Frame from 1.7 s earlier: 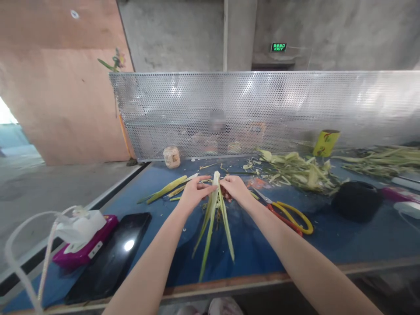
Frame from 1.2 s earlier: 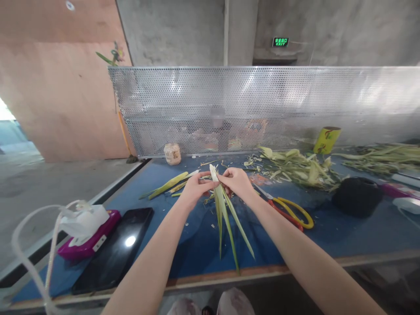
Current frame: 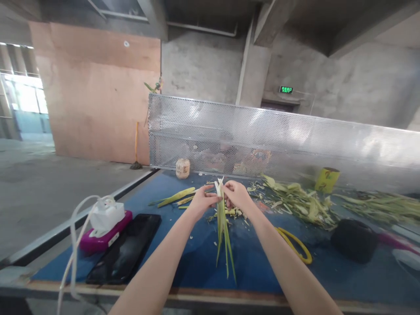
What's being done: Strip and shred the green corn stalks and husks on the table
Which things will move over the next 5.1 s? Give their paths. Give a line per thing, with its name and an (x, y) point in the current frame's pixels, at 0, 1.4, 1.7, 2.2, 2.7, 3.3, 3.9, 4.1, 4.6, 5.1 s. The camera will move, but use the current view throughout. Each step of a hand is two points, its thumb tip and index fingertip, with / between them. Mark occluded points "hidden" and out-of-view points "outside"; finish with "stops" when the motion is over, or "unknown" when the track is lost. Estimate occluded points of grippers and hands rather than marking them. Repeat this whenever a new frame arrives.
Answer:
leafy green corn stalk: (222, 212) (220, 222) (219, 226) (219, 225) (219, 219) (221, 214) (211, 184) (212, 183) (218, 182) (211, 175)
left hand: (224, 198)/(215, 186) (225, 209)/(223, 197) (224, 211)/(222, 198) (225, 211)/(222, 197) (224, 206)/(219, 193) (223, 201)/(218, 191) (211, 180)/(199, 169) (211, 180)/(201, 168) (217, 182)/(206, 170) (209, 178)/(200, 166)

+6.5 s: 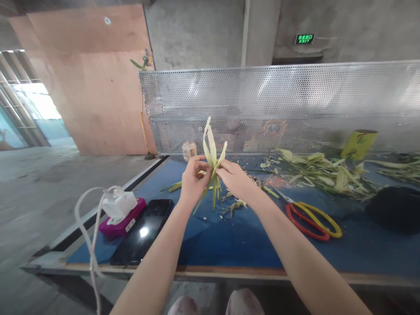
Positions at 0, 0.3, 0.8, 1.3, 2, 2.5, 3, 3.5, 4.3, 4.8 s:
leafy green corn stalk: (214, 166) (217, 165) (214, 167) (215, 171) (209, 173) (208, 176) (214, 181) (217, 182) (226, 167) (236, 168)
left hand: (212, 170)/(207, 159) (211, 169)/(207, 158) (205, 165)/(207, 160) (208, 173)/(207, 154) (201, 172)/(198, 156) (204, 173)/(201, 156) (209, 175)/(207, 161) (211, 180)/(209, 162) (194, 159)/(184, 150) (192, 162)/(179, 156)
right hand: (219, 169)/(214, 174) (221, 163)/(219, 171) (216, 162)/(215, 170) (215, 169)/(208, 168) (208, 183)/(198, 167) (208, 174)/(207, 170) (215, 175)/(213, 176) (214, 177)/(216, 176) (224, 169)/(230, 165) (236, 158)/(237, 158)

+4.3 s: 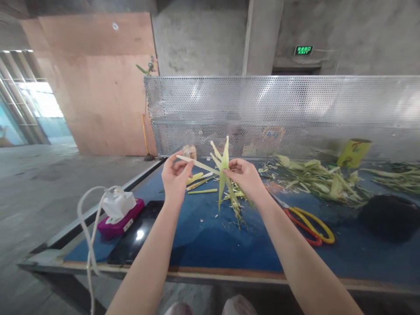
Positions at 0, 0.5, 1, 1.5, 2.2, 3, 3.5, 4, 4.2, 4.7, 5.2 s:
leafy green corn stalk: (224, 171) (233, 173) (216, 186) (213, 188) (213, 186) (216, 187) (221, 191) (223, 194) (225, 188) (227, 183) (232, 180)
pale green corn husk leaves: (203, 166) (204, 170) (200, 166) (201, 167) (205, 165) (206, 185) (208, 194) (208, 198) (202, 187) (218, 185) (219, 185)
left hand: (194, 162)/(184, 153) (192, 165)/(179, 159) (200, 166)/(190, 159) (203, 167)/(194, 155) (211, 173)/(195, 148) (209, 171)/(193, 151) (209, 172)/(191, 151) (213, 177)/(199, 152) (202, 168)/(186, 154) (213, 174)/(200, 161) (207, 170)/(196, 164)
right hand: (222, 173)/(228, 169) (234, 163)/(234, 163) (215, 176)/(215, 177) (212, 174)/(211, 178) (213, 176)/(213, 176) (213, 178)/(215, 178) (214, 181)/(214, 181) (213, 179)/(214, 180) (211, 178)/(215, 177) (223, 165)/(225, 170) (220, 170)/(222, 169)

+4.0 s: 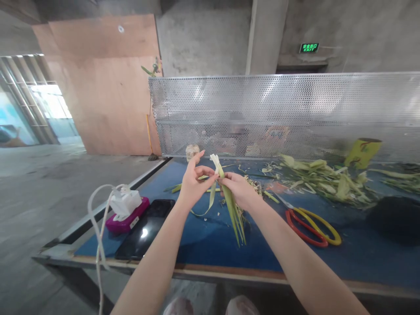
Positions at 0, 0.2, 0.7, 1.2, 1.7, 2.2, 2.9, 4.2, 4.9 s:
leafy green corn stalk: (227, 192) (229, 187) (231, 182) (236, 179) (224, 179) (226, 186) (227, 187) (341, 137) hidden
pale green corn husk leaves: (212, 197) (206, 186) (222, 184) (223, 184) (213, 167) (216, 171) (218, 171) (207, 173) (211, 171)
left hand: (217, 176)/(203, 152) (205, 167)/(190, 153) (216, 173)/(203, 160) (210, 169)/(200, 163) (208, 167)/(199, 163) (210, 168)/(199, 160) (217, 171)/(200, 157) (188, 162)/(175, 159) (197, 164)/(184, 156)
right hand: (216, 178)/(218, 179) (215, 177)/(219, 176) (227, 164)/(229, 169) (224, 169)/(226, 168) (220, 163)/(220, 167) (221, 170)/(222, 175) (224, 170)/(225, 175) (350, 112)/(323, 112) (212, 172)/(216, 174)

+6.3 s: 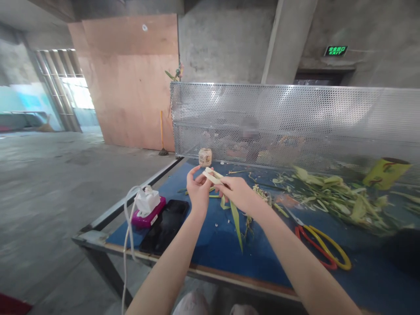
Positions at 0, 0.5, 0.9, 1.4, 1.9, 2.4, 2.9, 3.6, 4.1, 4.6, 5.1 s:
pale green corn husk leaves: (230, 199) (236, 204) (238, 204) (237, 190) (253, 170) (260, 168) (262, 169) (268, 172) (267, 177) (268, 174) (268, 173)
left hand: (212, 174)/(201, 169) (218, 175)/(205, 162) (220, 175)/(204, 161) (227, 164)/(215, 149) (252, 144)/(244, 125) (266, 146)/(261, 128) (265, 150)/(265, 134) (268, 150)/(264, 131) (273, 152)/(272, 136) (267, 147)/(264, 132) (261, 143)/(255, 128)
right hand: (218, 185)/(219, 195) (222, 180)/(222, 193) (223, 179)/(223, 193) (233, 179)/(237, 179) (253, 168)/(245, 170) (257, 166)/(255, 160) (255, 178)/(254, 174) (271, 179)/(263, 180) (265, 180)/(257, 176) (276, 174)/(258, 174) (265, 182)/(265, 179)

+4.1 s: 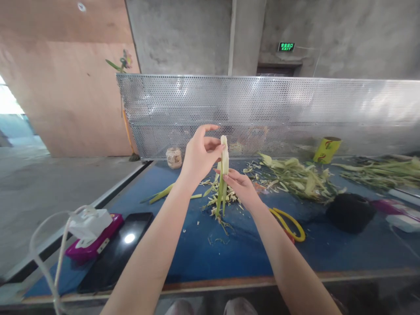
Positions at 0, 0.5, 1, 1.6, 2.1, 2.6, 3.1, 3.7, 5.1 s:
pale green corn husk leaves: (223, 173) (226, 169) (222, 170) (216, 169) (215, 169) (213, 167) (215, 167) (218, 180) (228, 178)
left hand: (224, 147)/(221, 130) (218, 142)/(213, 126) (210, 138)/(203, 122) (204, 136)/(196, 120) (203, 135)/(195, 121) (205, 137)/(198, 123) (202, 135)/(194, 125) (219, 148)/(216, 135) (217, 198)/(215, 176)
right hand: (224, 176)/(216, 173) (234, 168)/(220, 170) (226, 177)/(226, 174) (224, 187)/(227, 176) (222, 183)/(219, 178) (218, 187)/(218, 182) (221, 185)/(224, 185) (229, 174)/(220, 171) (234, 172)/(236, 175)

